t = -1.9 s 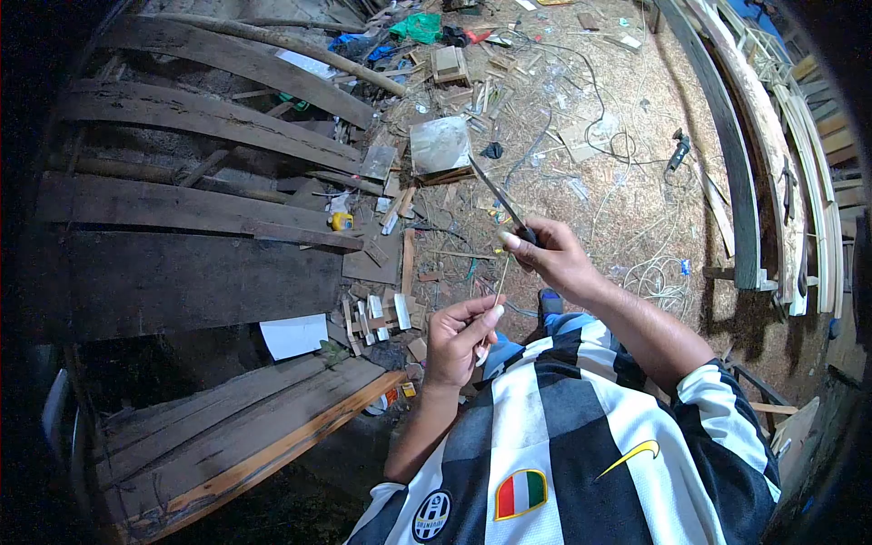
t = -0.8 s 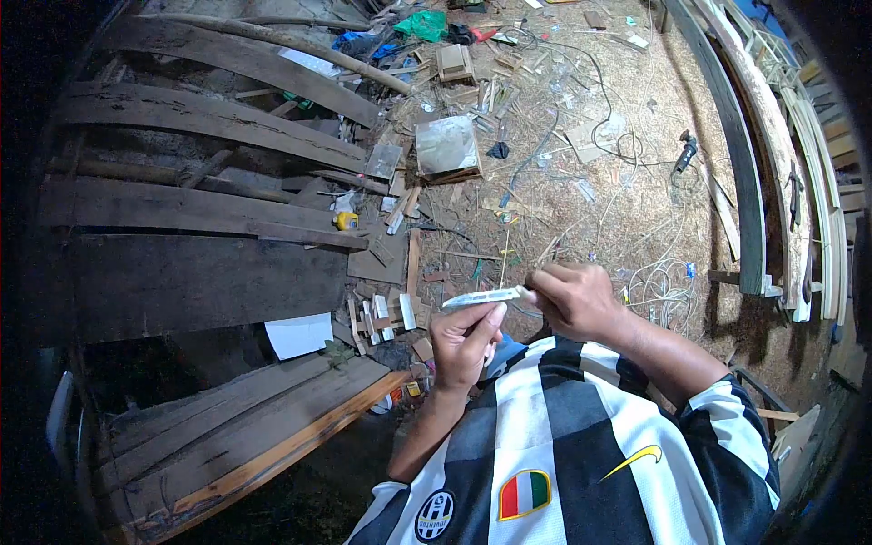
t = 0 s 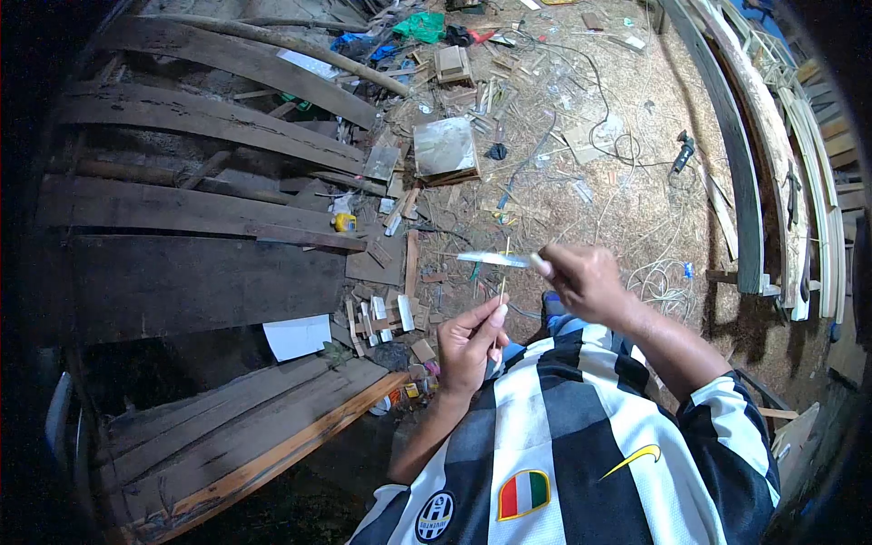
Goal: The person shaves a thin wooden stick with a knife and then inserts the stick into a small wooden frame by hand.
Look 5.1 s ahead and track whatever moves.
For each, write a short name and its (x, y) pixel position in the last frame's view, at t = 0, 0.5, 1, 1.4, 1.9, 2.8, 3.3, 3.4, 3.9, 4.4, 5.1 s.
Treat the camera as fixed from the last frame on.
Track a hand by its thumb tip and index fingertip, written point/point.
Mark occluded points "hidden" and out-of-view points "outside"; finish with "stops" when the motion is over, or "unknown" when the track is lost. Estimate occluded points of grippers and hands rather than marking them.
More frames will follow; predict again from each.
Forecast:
knife with dark handle: (507, 260) (499, 294) (497, 296) (504, 295) (536, 244) (506, 292) (538, 236) (536, 232) (507, 222) (422, 288) (336, 306)
thin wooden stick: (503, 289) (506, 287) (508, 290) (515, 289) (507, 293) (514, 292) (519, 299) (523, 303) (500, 301) (427, 292) (340, 305)
left hand: (500, 314)/(504, 299) (500, 316)/(506, 305) (501, 312)/(513, 312) (505, 312)/(520, 305) (499, 314)/(511, 305) (507, 315)/(516, 305) (511, 320)/(522, 312) (514, 321)/(526, 313) (503, 314)/(507, 308) (420, 303)/(432, 302) (336, 315)/(346, 313)
right hand: (540, 268)/(552, 265) (533, 302)/(544, 291) (531, 304)/(541, 294) (538, 298)/(547, 291) (560, 256)/(571, 256) (537, 297)/(547, 290) (560, 247)/(570, 250) (547, 253)/(548, 261) (506, 249)/(514, 270) (448, 300)/(459, 289) (353, 316)/(364, 310)

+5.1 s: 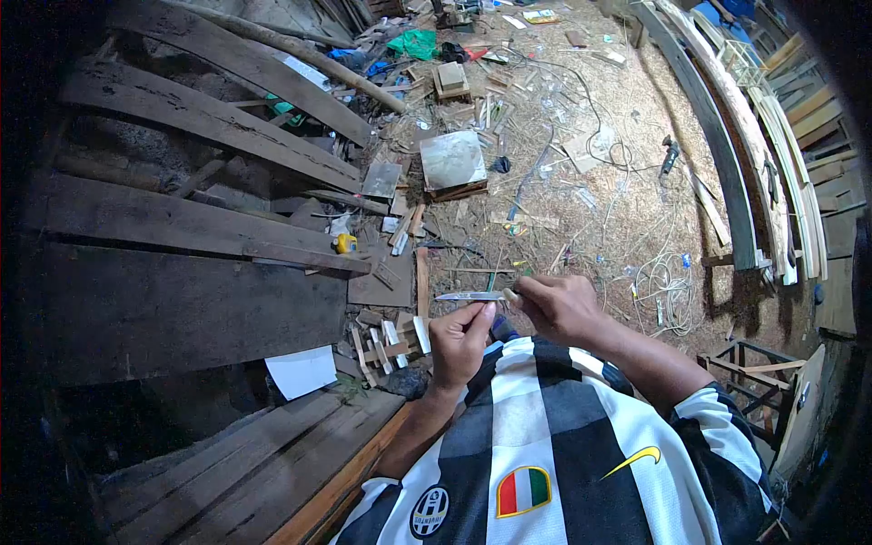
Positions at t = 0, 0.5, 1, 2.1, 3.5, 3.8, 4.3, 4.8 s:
knife with dark handle: (486, 296) (474, 297) (552, 212) (652, 136) (479, 28) (469, 33) (462, 35) (424, 64)
thin wooden stick: (490, 294) (471, 312) (547, 279) (646, 163) (462, 34) (469, 21) (463, 38) (438, 72)
left hand: (489, 307)/(496, 304) (469, 324)/(471, 314) (545, 292)/(544, 286) (647, 173)/(645, 170) (470, 38)/(465, 40) (477, 25)/(473, 27) (472, 39)/(471, 46) (447, 74)/(446, 79)
right hand: (517, 303)/(527, 295) (499, 303)/(511, 297) (558, 236)/(563, 243) (669, 147)/(674, 152) (487, 34)/(489, 33) (490, 30)/(486, 26) (478, 28)/(475, 26) (442, 52)/(445, 53)

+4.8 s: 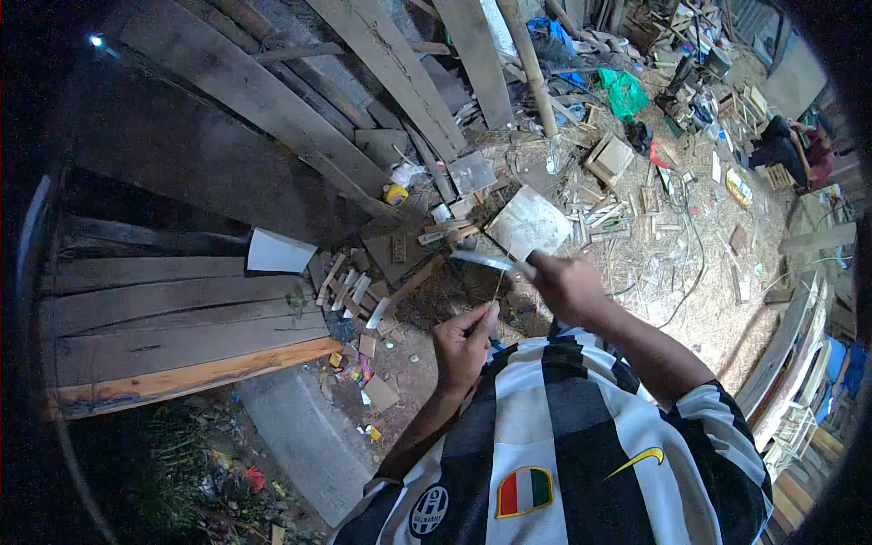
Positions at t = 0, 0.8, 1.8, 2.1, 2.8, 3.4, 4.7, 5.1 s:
knife with dark handle: (500, 263) (397, 281) (415, 263) (461, 219) (571, 235) (594, 220) (599, 238) (597, 230)
thin wooden stick: (496, 293) (379, 311) (417, 304) (436, 300) (506, 253) (560, 286) (574, 274) (577, 272)
left hand: (493, 313)/(494, 307) (376, 328)/(378, 322) (419, 318)/(420, 314) (433, 310)/(434, 305) (523, 262)/(526, 255) (551, 284)/(566, 278) (571, 285)/(574, 274) (572, 286)/(574, 278)
right hand: (529, 274)/(537, 270) (430, 287)/(434, 283) (403, 286)/(405, 274) (444, 258)/(446, 243) (552, 262)/(547, 269) (596, 251)/(588, 249) (620, 266)/(627, 258) (616, 257)/(622, 253)

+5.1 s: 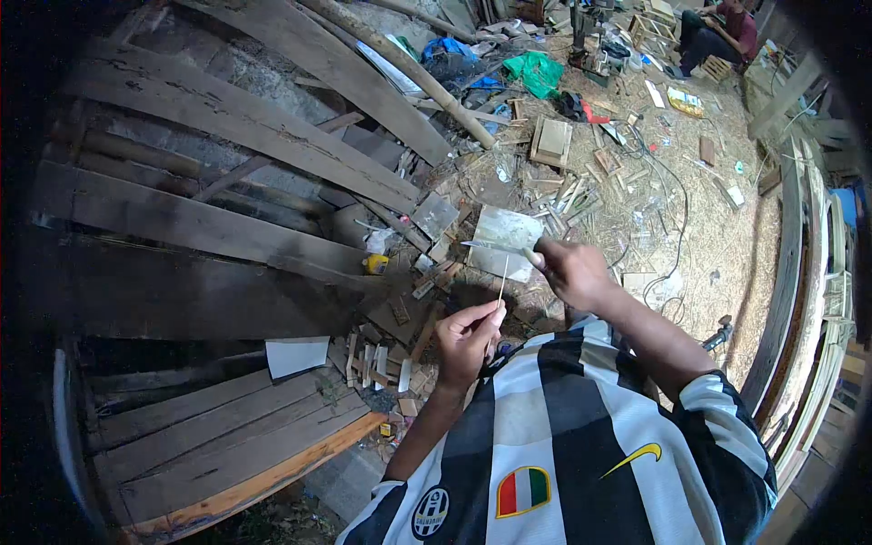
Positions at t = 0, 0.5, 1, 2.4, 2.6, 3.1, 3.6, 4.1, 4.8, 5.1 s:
knife with dark handle: (508, 248) (453, 295) (369, 407) (502, 422) (550, 448) (621, 480) (647, 461) (651, 350) (622, 177) (644, 116)
thin wooden stick: (500, 297) (454, 312) (376, 399) (492, 436) (539, 464) (591, 498) (608, 476) (572, 398) (595, 213) (628, 143)
left hand: (500, 313)/(501, 304) (456, 329)/(457, 320) (381, 414)/(385, 408) (485, 447)/(490, 442) (529, 475)/(535, 468) (578, 507)/(583, 501) (601, 483)/(605, 475) (562, 407)/(563, 402) (598, 215)/(595, 220) (631, 146)/(626, 150)
right hand: (537, 264)/(544, 256) (489, 294)/(497, 283) (386, 400)/(380, 386) (518, 433)/(528, 427) (566, 461)/(575, 459) (625, 494)/(627, 495) (633, 474)/(623, 478) (624, 361)/(616, 368) (605, 190)/(603, 202) (635, 121)/(633, 130)

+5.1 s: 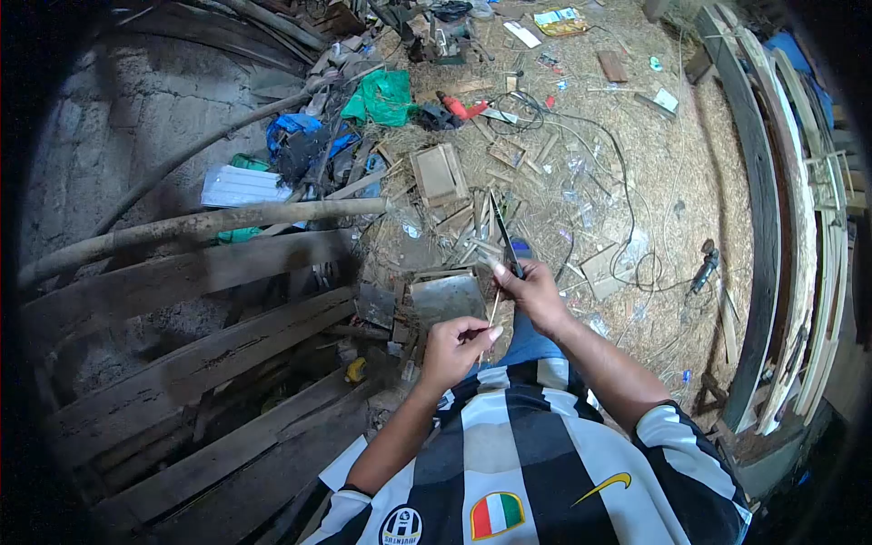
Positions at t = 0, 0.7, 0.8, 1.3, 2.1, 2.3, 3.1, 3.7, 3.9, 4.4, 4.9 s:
knife with dark handle: (505, 237) (504, 167) (491, 161) (418, 138) (429, 142) (419, 151) (415, 167) (411, 172) (404, 173) (396, 182) (404, 173)
thin wooden stick: (490, 324) (482, 231) (466, 220) (393, 172) (413, 170) (401, 173) (406, 198) (404, 189) stops
left hand: (496, 330)/(493, 330) (487, 230)/(487, 231) (470, 221)/(470, 227) (391, 174)/(392, 181) (416, 164)/(417, 165) (404, 168)/(406, 167) (410, 194)/(411, 194) (405, 187)/(408, 179) stops
right hand: (492, 269)/(494, 281) (494, 184)/(494, 205) (479, 176)/(479, 195) (401, 153)/(402, 166) (419, 150)/(424, 159) (410, 150)/(412, 158) (410, 179)/(416, 183) (415, 177)/(418, 173) (416, 180)/(415, 173) (416, 190)/(404, 182) (417, 181)/(410, 174)

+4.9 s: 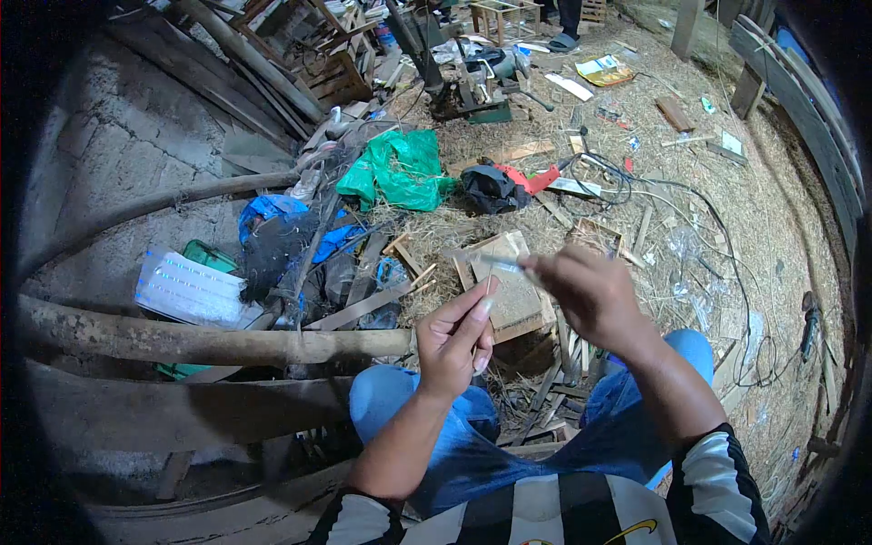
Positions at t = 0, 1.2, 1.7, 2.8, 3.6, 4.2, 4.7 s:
knife with dark handle: (504, 262) (491, 279) (486, 280) (492, 284) (513, 254) (511, 266) (519, 242)
right hand: (545, 284)/(527, 262) (537, 291)/(525, 272) (536, 301)/(517, 281) (527, 292)/(536, 283) (546, 259)/(560, 262) (538, 274)/(548, 271) (546, 259)/(557, 260)

